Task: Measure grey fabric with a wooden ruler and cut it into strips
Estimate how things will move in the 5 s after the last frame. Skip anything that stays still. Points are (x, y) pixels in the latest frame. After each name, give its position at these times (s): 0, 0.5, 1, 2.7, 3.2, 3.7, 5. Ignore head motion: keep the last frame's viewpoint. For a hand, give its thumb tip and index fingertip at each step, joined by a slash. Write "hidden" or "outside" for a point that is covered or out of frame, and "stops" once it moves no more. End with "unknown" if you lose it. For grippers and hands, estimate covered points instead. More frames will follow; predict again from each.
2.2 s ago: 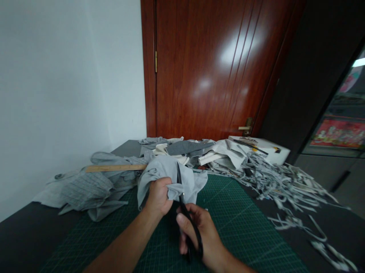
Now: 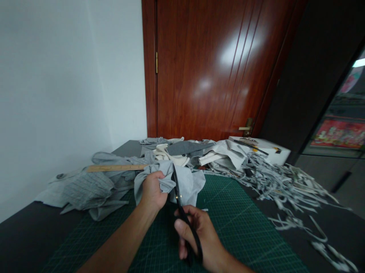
left hand: (167, 176)/(162, 169) (168, 178)/(164, 161) (166, 175)/(163, 161) (172, 179)/(167, 159) unknown
right hand: (174, 221)/(173, 219) (174, 226)/(172, 221) (175, 224)/(173, 219) (181, 221)/(175, 218) (185, 216)/(176, 215) (187, 214)/(178, 214) (186, 212)/(181, 215)

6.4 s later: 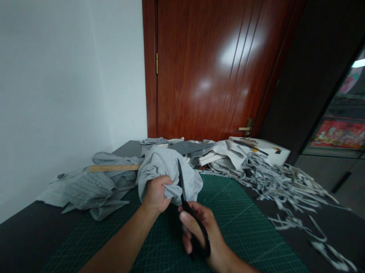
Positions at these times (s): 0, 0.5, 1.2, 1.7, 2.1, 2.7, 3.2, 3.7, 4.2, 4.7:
left hand: (175, 181)/(175, 161) (175, 180)/(173, 160) (175, 181)/(174, 161) (175, 181)/(174, 161) (175, 183)/(174, 165) (178, 185)/(176, 178) (177, 185)/(176, 175) (177, 185)/(176, 175) (177, 185)/(173, 179) (177, 185)/(172, 179)

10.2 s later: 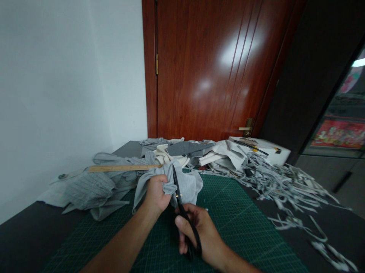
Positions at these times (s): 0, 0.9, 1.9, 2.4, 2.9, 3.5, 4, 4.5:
right hand: (176, 219)/(175, 219) (176, 219)/(174, 217) (183, 218)/(175, 216) (181, 218)/(177, 215) (181, 217)/(177, 215) (180, 216)/(176, 214) (181, 212)/(177, 211) (185, 215)/(176, 213)

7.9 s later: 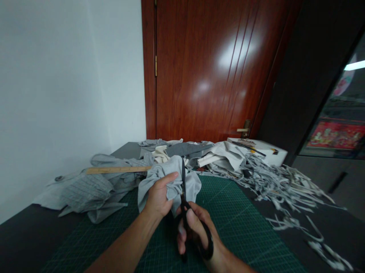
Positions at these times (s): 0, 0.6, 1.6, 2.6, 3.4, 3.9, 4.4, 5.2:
black scissors: (184, 202) (185, 203) (185, 202) (186, 202) (188, 200) (188, 201) (189, 199) (191, 197)
right hand: (189, 210)/(178, 218) (187, 206)/(180, 218) (185, 208)/(180, 218) (188, 206)/(182, 215) (188, 204)/(182, 215) (185, 204)/(181, 216) (191, 202)/(185, 212) (194, 198)/(188, 212)

